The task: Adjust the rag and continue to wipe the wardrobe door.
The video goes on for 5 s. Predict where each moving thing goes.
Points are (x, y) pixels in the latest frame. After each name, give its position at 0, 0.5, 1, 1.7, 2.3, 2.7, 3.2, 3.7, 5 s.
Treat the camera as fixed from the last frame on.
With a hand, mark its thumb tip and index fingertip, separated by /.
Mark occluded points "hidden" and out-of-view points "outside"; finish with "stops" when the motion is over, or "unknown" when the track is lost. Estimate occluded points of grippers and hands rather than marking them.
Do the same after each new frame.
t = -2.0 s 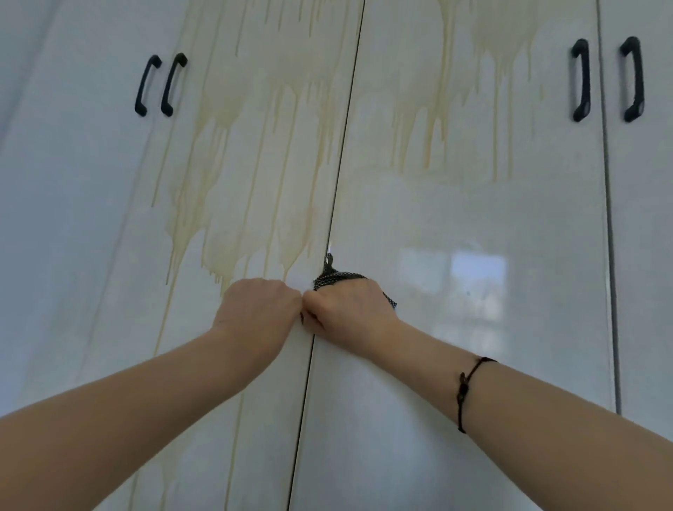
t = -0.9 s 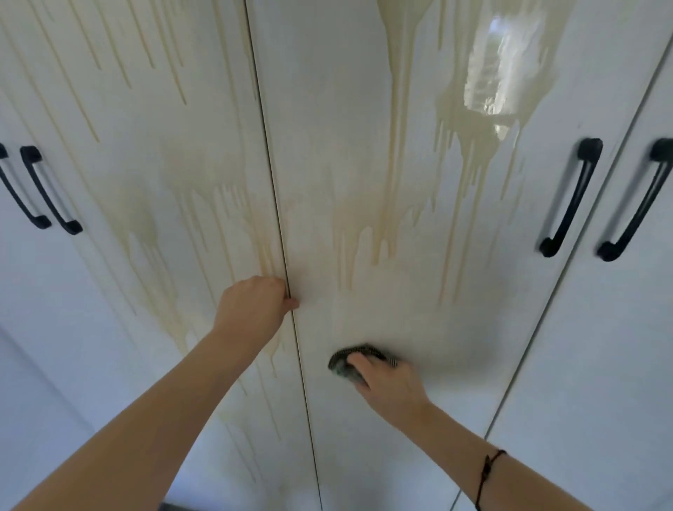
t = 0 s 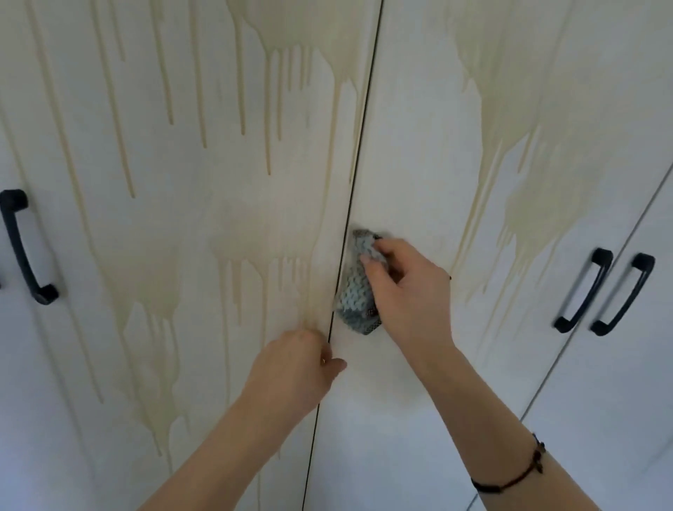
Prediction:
gray mesh cleaning rag: (360, 282) (370, 295) (420, 327) (446, 270) (416, 356) (546, 336) (574, 346) (559, 355) (552, 233)
left hand: (341, 356)/(324, 367) (346, 332)/(341, 306) (371, 360)/(381, 353) (429, 349)/(418, 323) (380, 385)/(402, 361) (366, 344)/(356, 279) (360, 353)/(353, 289) (365, 349)/(354, 287) (362, 240)/(367, 158)
right hand: (368, 256)/(371, 242) (386, 264)/(388, 254) (448, 313)/(446, 293) (454, 271)/(455, 247) (403, 365)/(415, 361) (529, 342)/(531, 343) (561, 356)/(571, 346) (544, 365)/(558, 358) (551, 253)/(553, 235)

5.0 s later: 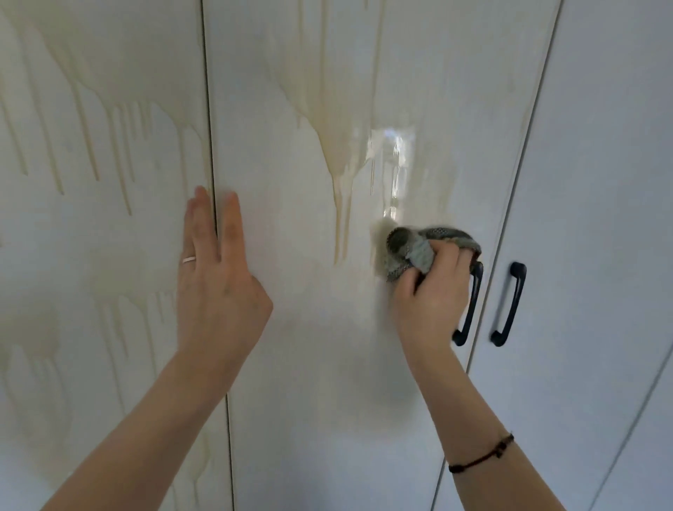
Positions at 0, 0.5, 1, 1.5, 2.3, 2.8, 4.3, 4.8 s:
gray mesh cleaning rag: (421, 249) (411, 224) (476, 172) (497, 126) (447, 294) (461, 293) (278, 324) (255, 302)
left hand: (224, 269)/(210, 193) (233, 268)/(210, 194) (229, 271)/(211, 192) (223, 264)/(208, 184) (215, 246)/(199, 187) (222, 252)/(204, 184) (207, 267)/(205, 183) (204, 278)/(207, 188)
right hand: (420, 268)/(425, 251) (410, 251)/(414, 225) (472, 163)/(478, 166) (494, 124)/(503, 129) (445, 298)/(457, 284) (458, 291)/(495, 264) (298, 350)/(284, 323) (270, 325)/(259, 293)

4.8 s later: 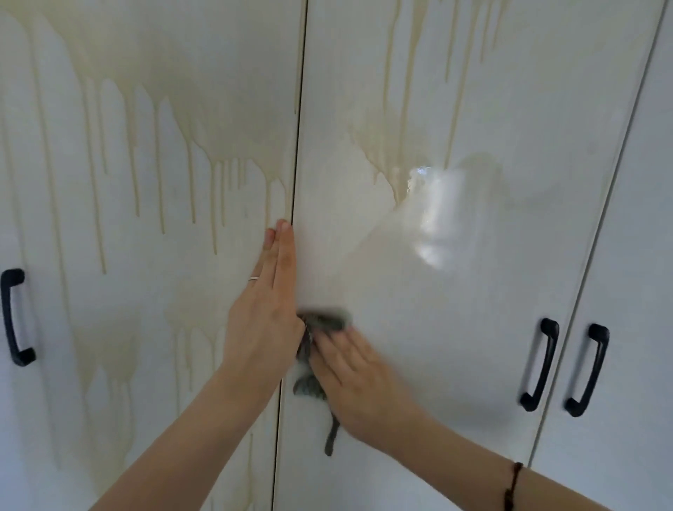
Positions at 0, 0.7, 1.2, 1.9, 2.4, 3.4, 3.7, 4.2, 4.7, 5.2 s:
gray mesh cleaning rag: (314, 342) (306, 279) (301, 216) (316, 85) (309, 193) (332, 251) (471, 83) (563, 100) (596, 141) outside
left hand: (272, 316)/(285, 232) (264, 322)/(281, 240) (257, 251)/(270, 186) (313, 197)/(329, 98) (263, 77)/(281, 0) (287, 78)/outside (288, 85)/outside (301, 86)/(282, 14) (303, 82)/(279, 17) (315, 49)/outside
right hand: (328, 367)/(318, 333) (318, 301)/(307, 277) (317, 240)/(312, 210) (321, 161)/(324, 106) (330, 232)/(324, 185) (349, 299)/(342, 247) (455, 135)/(484, 77) (547, 141)/(585, 88) (573, 168)/(628, 130) (516, 41)/outside

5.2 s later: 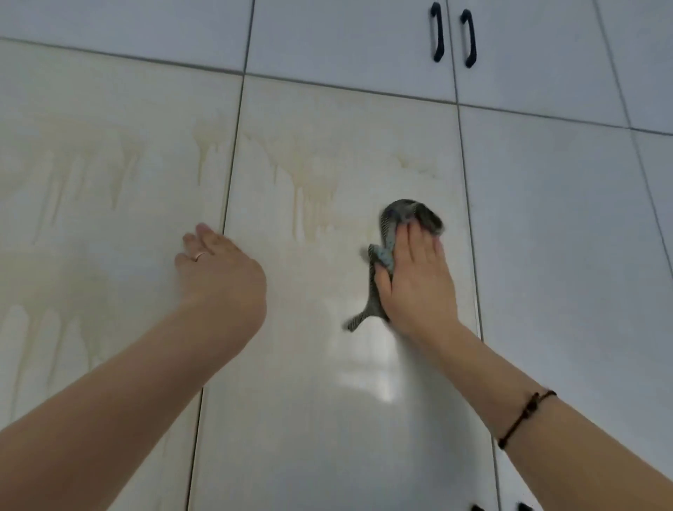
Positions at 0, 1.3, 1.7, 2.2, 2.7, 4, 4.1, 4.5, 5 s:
gray mesh cleaning rag: (395, 234) (466, 186) (448, 244) (312, 212) (352, 119) (341, 135) (338, 123) (242, 145) (385, 161)
left hand: (228, 271)/(208, 225) (213, 198)/(214, 162) (211, 201)/(212, 166) (197, 207)/(216, 205) (192, 215)/(213, 212) (192, 206)/(206, 172) (198, 204)/(210, 170) (194, 218)/(203, 206) (196, 204)/(210, 165)
right hand: (384, 258)/(411, 218) (448, 204)/(482, 186) (431, 265)/(453, 240) (313, 243)/(318, 204) (334, 142)/(363, 116) (328, 163)/(352, 126) (323, 147)/(352, 117) (239, 182)/(250, 140) (377, 192)/(391, 156)

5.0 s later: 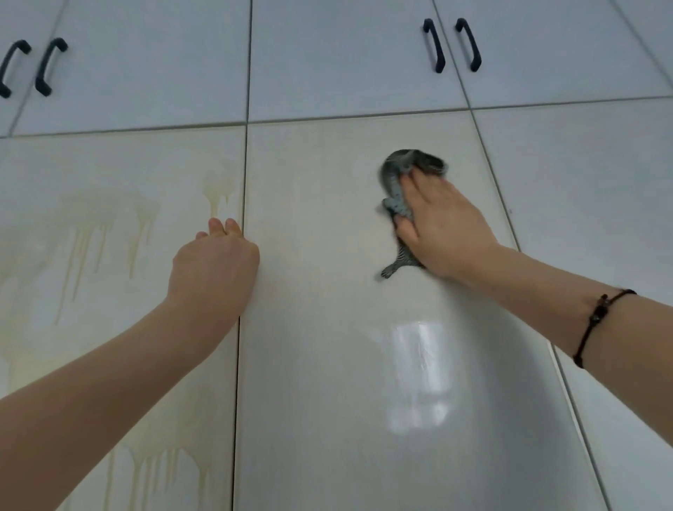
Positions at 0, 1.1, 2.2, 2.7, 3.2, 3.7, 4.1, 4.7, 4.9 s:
gray mesh cleaning rag: (402, 181) (426, 137) (237, 147) (302, 145) (446, 188) (447, 251) (541, 482) (514, 447) (495, 364)
left hand: (210, 259)/(220, 217) (215, 257)/(219, 213) (221, 252)/(225, 214) (217, 260)/(227, 217) (224, 270)/(236, 221) (220, 288)/(229, 233) (223, 358)/(227, 295) (209, 358)/(220, 304) (192, 343)/(221, 321)
right hand: (399, 215)/(407, 175) (403, 161)/(440, 137) (237, 177)/(240, 140) (300, 173)/(308, 138) (433, 217)/(458, 191) (433, 295)/(455, 255) outside/(558, 477) (495, 490)/(528, 434) (459, 399)/(517, 357)

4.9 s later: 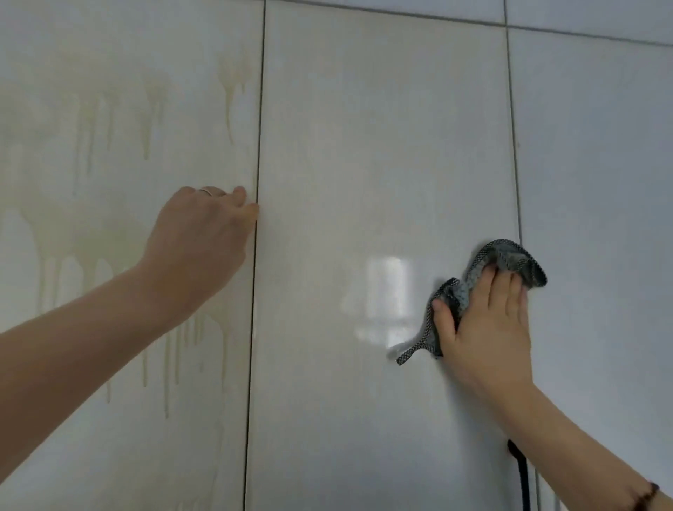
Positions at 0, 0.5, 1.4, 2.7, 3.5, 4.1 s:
gray mesh cleaning rag: (475, 278) (266, 185) (246, 28) (162, 105) (115, 119) (212, 99)
left hand: (220, 228)/(241, 215) (198, 225)/(240, 201) (145, 124)/(201, 83) (67, 154)/(105, 137) outside outside
right hand: (441, 301)/(493, 276) (254, 231)/(279, 183) (225, 57)/(261, 19) (155, 155)/(176, 103) (121, 155)/(133, 111) (211, 136)/(221, 85)

